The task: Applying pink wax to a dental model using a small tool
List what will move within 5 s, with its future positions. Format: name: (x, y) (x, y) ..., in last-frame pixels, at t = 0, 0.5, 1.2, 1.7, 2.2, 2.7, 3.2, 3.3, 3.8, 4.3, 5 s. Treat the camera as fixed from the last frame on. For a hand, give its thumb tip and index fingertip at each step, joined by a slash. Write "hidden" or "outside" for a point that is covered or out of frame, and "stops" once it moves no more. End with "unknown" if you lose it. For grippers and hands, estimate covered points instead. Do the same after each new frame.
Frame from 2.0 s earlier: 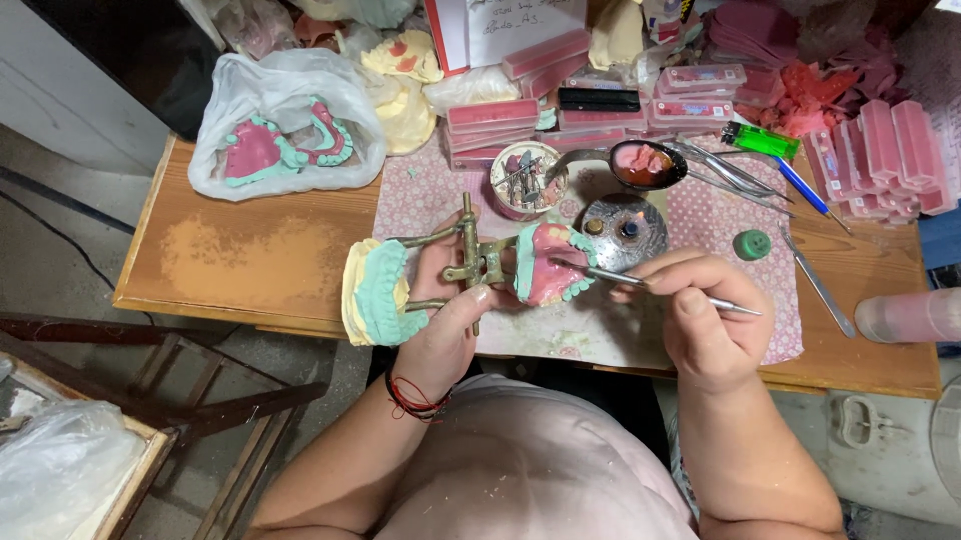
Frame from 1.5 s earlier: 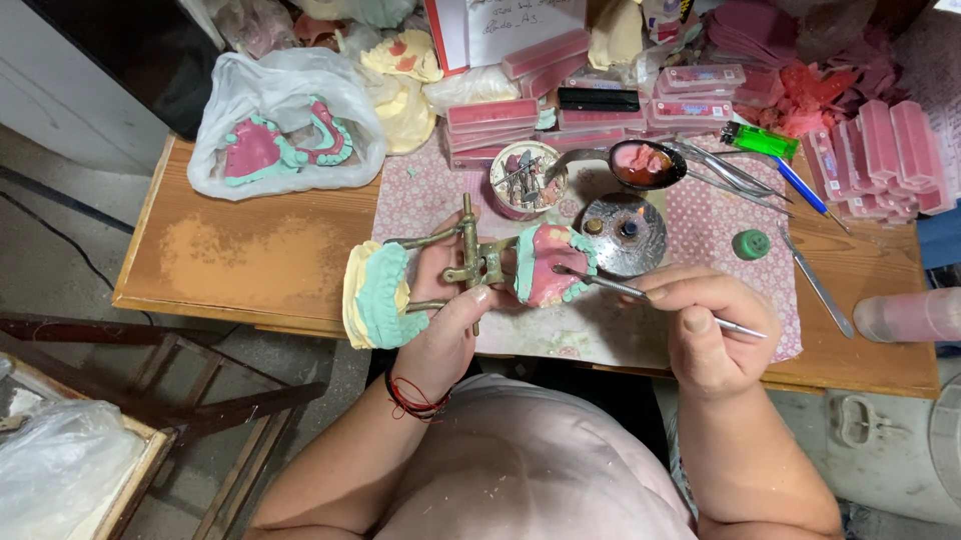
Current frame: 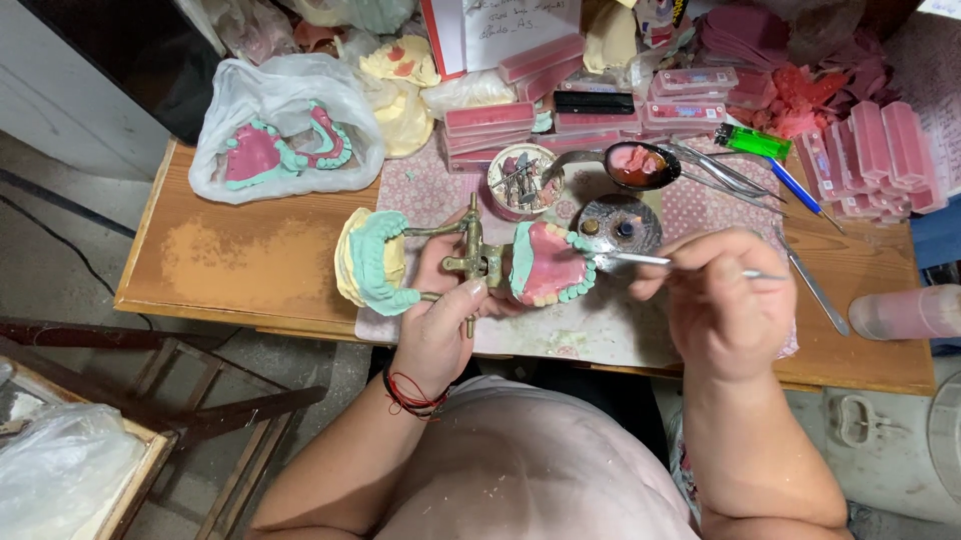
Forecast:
slim metal wax spatula: (682, 264) (657, 286) (647, 283) (653, 278) (740, 204) (707, 246) (658, 287) (657, 287) (675, 297) (665, 280) (749, 194)
left hand: (478, 283)/(475, 236) (480, 285)/(473, 227) (482, 286)/(473, 228) (485, 286)/(476, 226) (496, 289)/(483, 225) (485, 283)/(481, 239) (488, 286)/(480, 223) (487, 287)/(477, 218) (489, 289)/(477, 219) (492, 287)/(481, 215) (484, 281)/(479, 223)
right hand: (718, 261)/(684, 261) (682, 298)/(652, 290) (673, 292)/(642, 287) (686, 285)/(657, 280) (770, 191)/(737, 196) (746, 234)/(710, 239) (689, 286)/(656, 287) (691, 289)/(658, 288) (706, 302)/(675, 298) (696, 282)/(670, 278) (781, 181)/(750, 187)

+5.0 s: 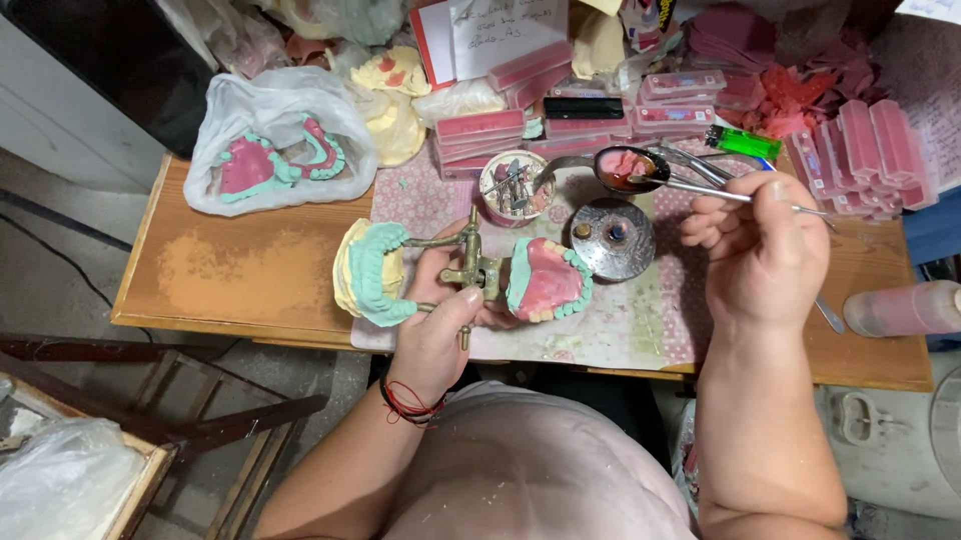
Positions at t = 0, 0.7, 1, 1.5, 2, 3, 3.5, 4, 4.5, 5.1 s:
slim metal wax spatula: (736, 197) (649, 270) (619, 300) (616, 311) (626, 311) (712, 206) (620, 297) (609, 305) (618, 312) (634, 307)
left hand: (476, 288)/(471, 230) (450, 252)/(479, 252) (452, 239)/(475, 270) (452, 229)/(472, 276) (450, 230)/(472, 283) (440, 229)/(489, 265) (442, 225)/(472, 288) (443, 227)/(469, 294) (443, 228)/(469, 292) (439, 227)/(473, 280)
right hand: (766, 183)/(737, 189) (695, 248)/(664, 262) (651, 289)/(623, 295) (647, 310)/(614, 312) (663, 309)/(631, 313) (739, 198)/(716, 201) (654, 286)/(628, 288) (637, 299)/(607, 300) (645, 311)/(610, 311) (665, 309)/(634, 311)

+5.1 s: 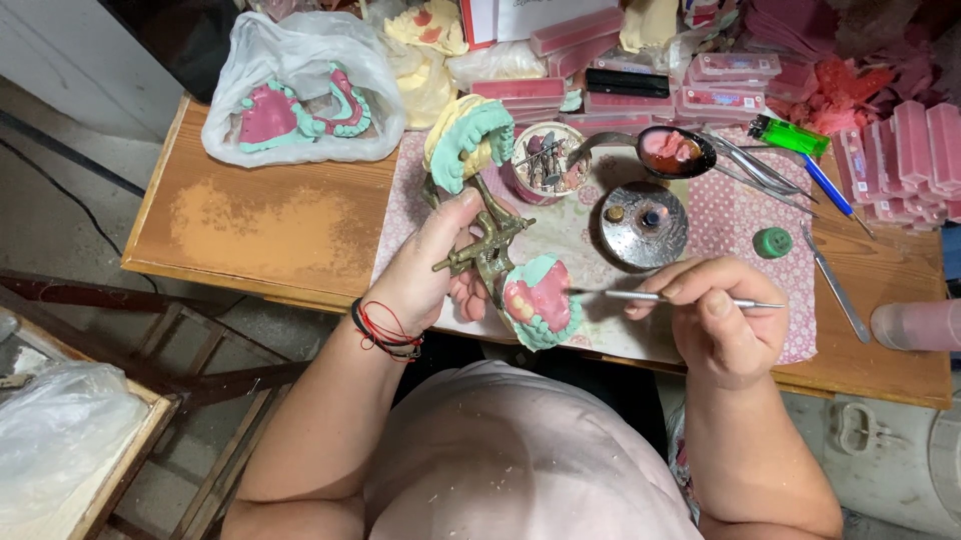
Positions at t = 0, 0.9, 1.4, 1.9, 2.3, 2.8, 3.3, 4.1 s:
slim metal wax spatula: (671, 297) (780, 204) (681, 265) (666, 262) (665, 264) (697, 259) (771, 198) (684, 269)
left hand: (472, 196)/(499, 255) (506, 249)/(496, 180) (503, 254)/(476, 179) (506, 259)/(478, 184) (507, 258)/(480, 183) (509, 260)/(483, 180) (511, 266)/(473, 178) (513, 267)/(481, 179)
right hand: (707, 302)/(671, 302) (812, 194)/(778, 195) (725, 271)/(687, 264) (701, 270)/(667, 263) (700, 270)/(669, 262) (740, 264)/(710, 258) (797, 187)/(767, 189) (716, 282)/(687, 273)

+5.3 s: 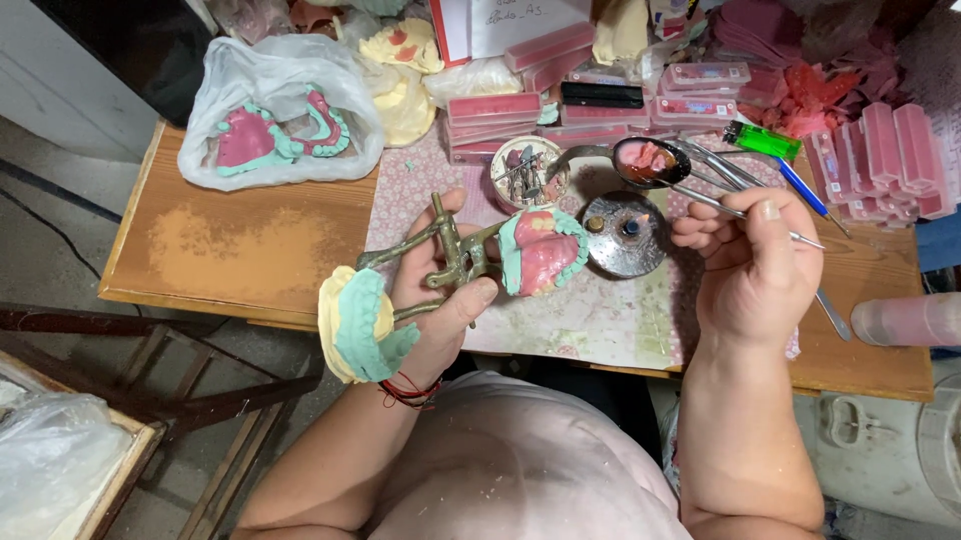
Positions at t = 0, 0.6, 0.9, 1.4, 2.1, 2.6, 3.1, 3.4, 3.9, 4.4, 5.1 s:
slim metal wax spatula: (737, 213) (653, 299) (657, 310) (718, 253) (723, 252) (722, 252) (723, 253) (723, 253) (724, 275) (645, 318) (649, 322)
left hand: (491, 286)/(455, 195) (492, 286)/(458, 202) (492, 286)/(458, 200) (488, 285)/(453, 196) (487, 280)/(457, 200) (484, 274)/(464, 202) (473, 271)/(463, 206) (473, 270)/(466, 208) (480, 271)/(468, 204) stops
right hand: (760, 201)/(733, 204) (685, 316)/(651, 305) (680, 329)/(647, 315) (743, 248)/(713, 249) (744, 245)/(723, 246) (743, 246)/(724, 246) (744, 249)/(724, 249) (744, 248)/(724, 248) (741, 275)/(719, 271) (666, 332)/(631, 316) (669, 336)/(634, 320)

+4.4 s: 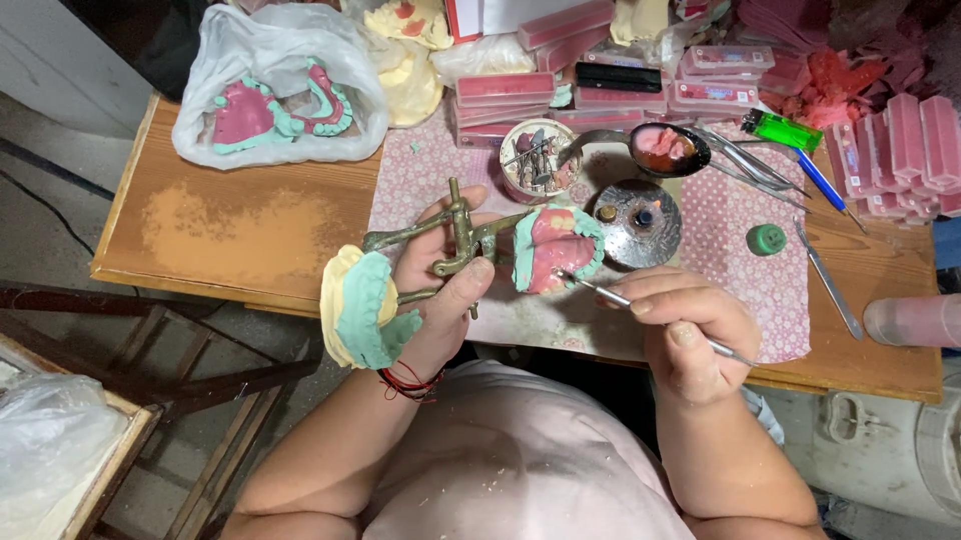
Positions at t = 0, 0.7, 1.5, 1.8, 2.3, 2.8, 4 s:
slim metal wax spatula: (658, 316) (662, 321) (673, 325) (669, 309) (670, 279) (697, 288) (762, 200)
left hand: (495, 262)/(480, 193) (490, 260)/(478, 193) (485, 261)/(473, 194) (486, 261)/(475, 193) (488, 258)/(482, 194) (496, 263)/(501, 200) (496, 266)/(486, 185)
right hand: (679, 332)/(643, 314) (683, 336)/(646, 318) (681, 341)/(649, 320) (685, 327)/(652, 306) (690, 300)/(658, 284) (708, 297)/(684, 286) (783, 184)/(752, 184)

